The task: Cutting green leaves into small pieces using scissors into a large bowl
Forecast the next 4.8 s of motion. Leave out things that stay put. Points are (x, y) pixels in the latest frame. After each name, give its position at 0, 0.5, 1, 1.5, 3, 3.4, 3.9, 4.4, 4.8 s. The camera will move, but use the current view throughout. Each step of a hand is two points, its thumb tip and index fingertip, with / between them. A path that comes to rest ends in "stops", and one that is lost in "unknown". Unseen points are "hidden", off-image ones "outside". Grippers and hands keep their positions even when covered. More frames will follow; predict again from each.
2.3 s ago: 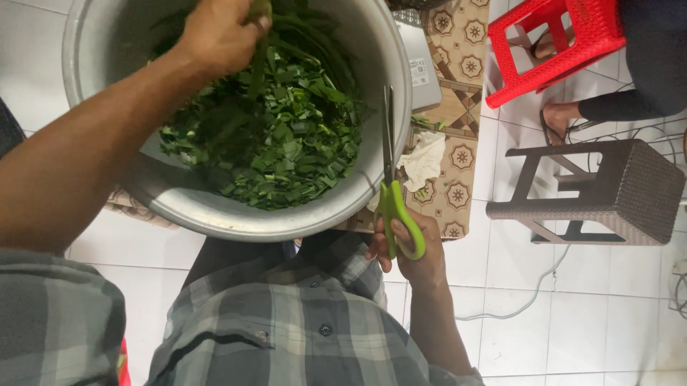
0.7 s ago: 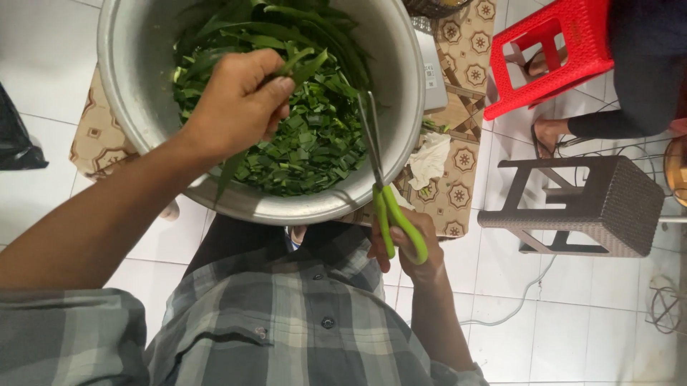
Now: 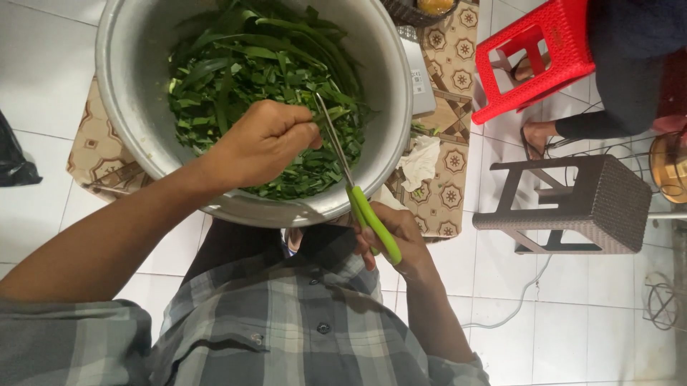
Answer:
green-handled scissors: (353, 189) (360, 186) (354, 186) (359, 188) (352, 182) (343, 187) (345, 192) (345, 192) (332, 193)
long green leaf: (317, 123) (301, 135) (303, 133) (301, 126) (284, 144) (296, 150) (301, 140) (305, 140) (308, 154)
left hand: (318, 117)/(301, 151) (301, 150)/(310, 144) (294, 132)/(296, 147) (288, 120)/(299, 139) (272, 156)/(280, 167) (284, 154)/(290, 171) (288, 145)/(296, 161) (295, 144)/(307, 156) (302, 150)/(309, 164)
right hand: (361, 232)/(353, 234) (367, 226)/(360, 234) (357, 222)/(361, 237) (366, 222)/(357, 239) (359, 220)/(357, 234) (355, 224)/(347, 241) (358, 230)/(343, 243) (358, 233)/(343, 243) (341, 234)/(341, 245)

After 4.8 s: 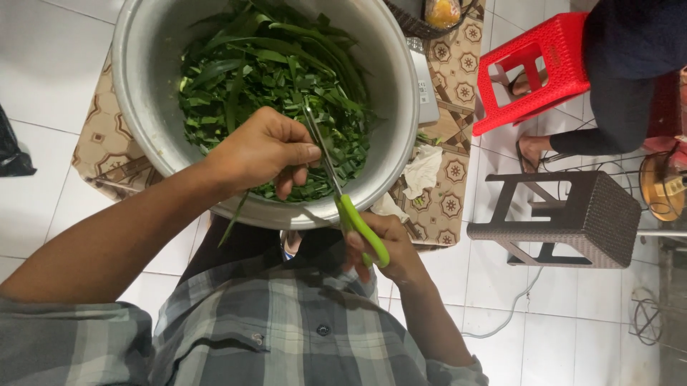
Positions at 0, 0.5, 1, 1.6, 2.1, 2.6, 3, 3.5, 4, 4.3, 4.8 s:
green-handled scissors: (340, 196) (394, 137) (406, 128) (359, 202) (353, 187) (346, 188) (343, 192) (335, 191) (392, 122) (384, 115) (389, 114)
long green leaf: (318, 157) (334, 184) (329, 176) (296, 109) (315, 141) (318, 141) (319, 136) (318, 141) (336, 172) (330, 173) (323, 170)
left hand: (312, 153)/(319, 167) (333, 193)/(349, 112) (313, 183)/(329, 175) (268, 124)/(280, 132) (293, 148)/(303, 161) (304, 145)/(314, 158) (303, 139)/(313, 152) (309, 141)/(314, 157) (331, 175)/(343, 119) (328, 168)/(341, 126) (307, 175)/(316, 180)
right hand: (347, 237)/(347, 248) (348, 187)/(356, 171) (354, 172)/(363, 162) (363, 262)/(351, 247) (351, 226)/(353, 242) (351, 228)/(344, 237) (355, 239)/(338, 241) (341, 230)/(332, 240) (345, 175)/(351, 158) (332, 172)/(344, 158) (337, 168)/(351, 155)

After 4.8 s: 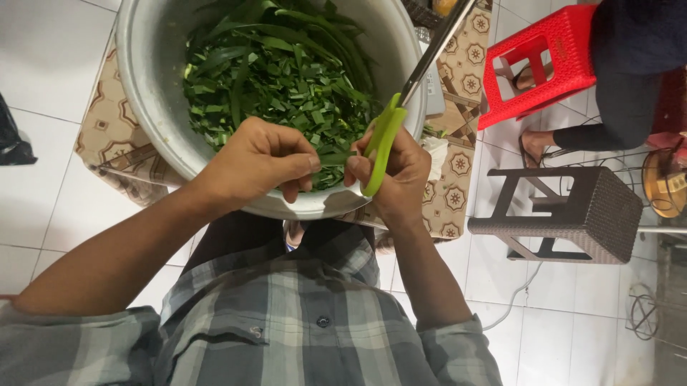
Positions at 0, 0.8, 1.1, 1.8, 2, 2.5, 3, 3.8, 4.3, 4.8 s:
green-handled scissors: (399, 104) (349, 170) (352, 175) (401, 122) (386, 110) (388, 109) (383, 115) (352, 179) (403, 163) (403, 166)
long green leaf: (331, 160) (327, 106) (322, 103) (335, 151) (333, 157) (329, 159) (310, 149) hidden hidden hidden
left hand: (314, 165)/(323, 170) (314, 111)/(312, 130) (313, 107)/(309, 124) (331, 143)/(332, 149) (333, 154)/(341, 128) (327, 131)/(336, 139) (308, 135)/(313, 144) (307, 175)/(312, 176) (309, 85)/(312, 46) (264, 116)/(286, 125)
right hand: (345, 159)/(360, 145) (355, 217)/(345, 218) (360, 224)/(345, 224) (352, 168)/(359, 153) (336, 161)/(346, 145) (337, 159)/(349, 148) (350, 164)/(350, 162) (353, 220)/(353, 231) (404, 203)/(388, 205) (406, 206)/(390, 207)

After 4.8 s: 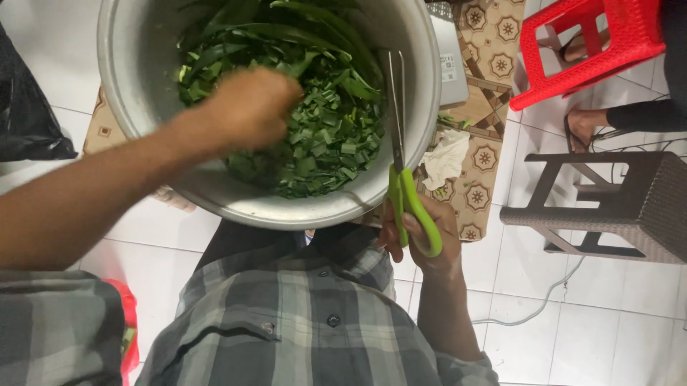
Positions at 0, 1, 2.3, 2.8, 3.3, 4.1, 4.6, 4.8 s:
green-handled scissors: (400, 172) (409, 168) (402, 178) (443, 108) (446, 89) (300, 195) (446, 129) (405, 151)
long green leaf: hidden hidden (284, 65) (349, 98) (356, 123) (333, 115) (345, 114) (333, 102)
left hand: (257, 115)/(281, 124) (291, 47)/(305, 32) (269, 89)/(271, 95) (342, 129)/(355, 101) (348, 132)/(354, 126) (336, 133)/(331, 129) (339, 128)/(350, 134) (319, 120)/(331, 126)
right hand: (402, 217)/(386, 216) (409, 216)/(392, 214) (402, 223)/(387, 226) (376, 155)/(389, 136) (367, 137)/(386, 122) (331, 175)/(314, 156) (367, 148)/(387, 137) (370, 204)/(367, 198)

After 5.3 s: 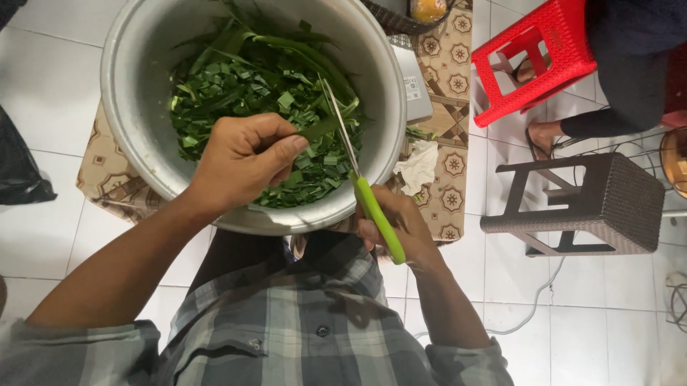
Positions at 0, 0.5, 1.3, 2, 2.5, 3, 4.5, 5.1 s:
green-handled scissors: (359, 179) (356, 176) (348, 185) (340, 202) (344, 180) (339, 190) (357, 177) (342, 185)
long green leaf: (316, 131) (315, 146) (314, 137) (276, 99) (308, 146) (308, 141) (283, 126) (294, 142)
left hand: (297, 140)/(302, 154) (299, 151)/(302, 164) (295, 142)/(300, 159) (263, 113)/(275, 130) (295, 149)/(300, 166) (300, 142)/(302, 159) (253, 144)/(264, 152) (273, 148)/(281, 161)
right hand: (359, 228)/(354, 222) (357, 216)/(356, 223) (354, 228)/(344, 233) (351, 246)/(347, 243) (350, 220)/(348, 230) (348, 231)/(340, 236) (361, 232)/(347, 228) (348, 228)/(344, 235)

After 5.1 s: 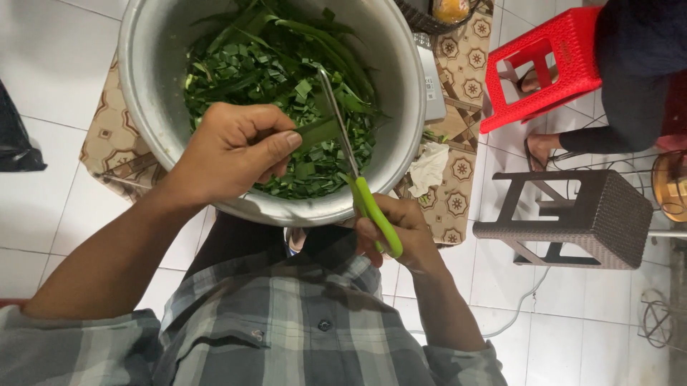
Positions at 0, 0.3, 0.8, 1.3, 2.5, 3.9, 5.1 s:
green-handled scissors: (357, 180) (358, 193) (354, 191) (385, 154) (400, 107) (342, 182) (391, 103)
long green leaf: (316, 133) (317, 125) (314, 114) (327, 141) (330, 159) (318, 130) (316, 133)
left hand: (294, 137)/(301, 150) (297, 129)/(303, 143) (295, 118)/(303, 133) (317, 143)/(325, 144) (310, 168)/(315, 173) (311, 133)/(317, 146) (288, 143)/(301, 146)
right hand: (360, 224)/(354, 231) (373, 243)/(350, 240) (367, 244)/(347, 237) (357, 199)/(355, 192) (348, 155)/(362, 144) (349, 227)/(339, 232) (360, 153)/(357, 151)

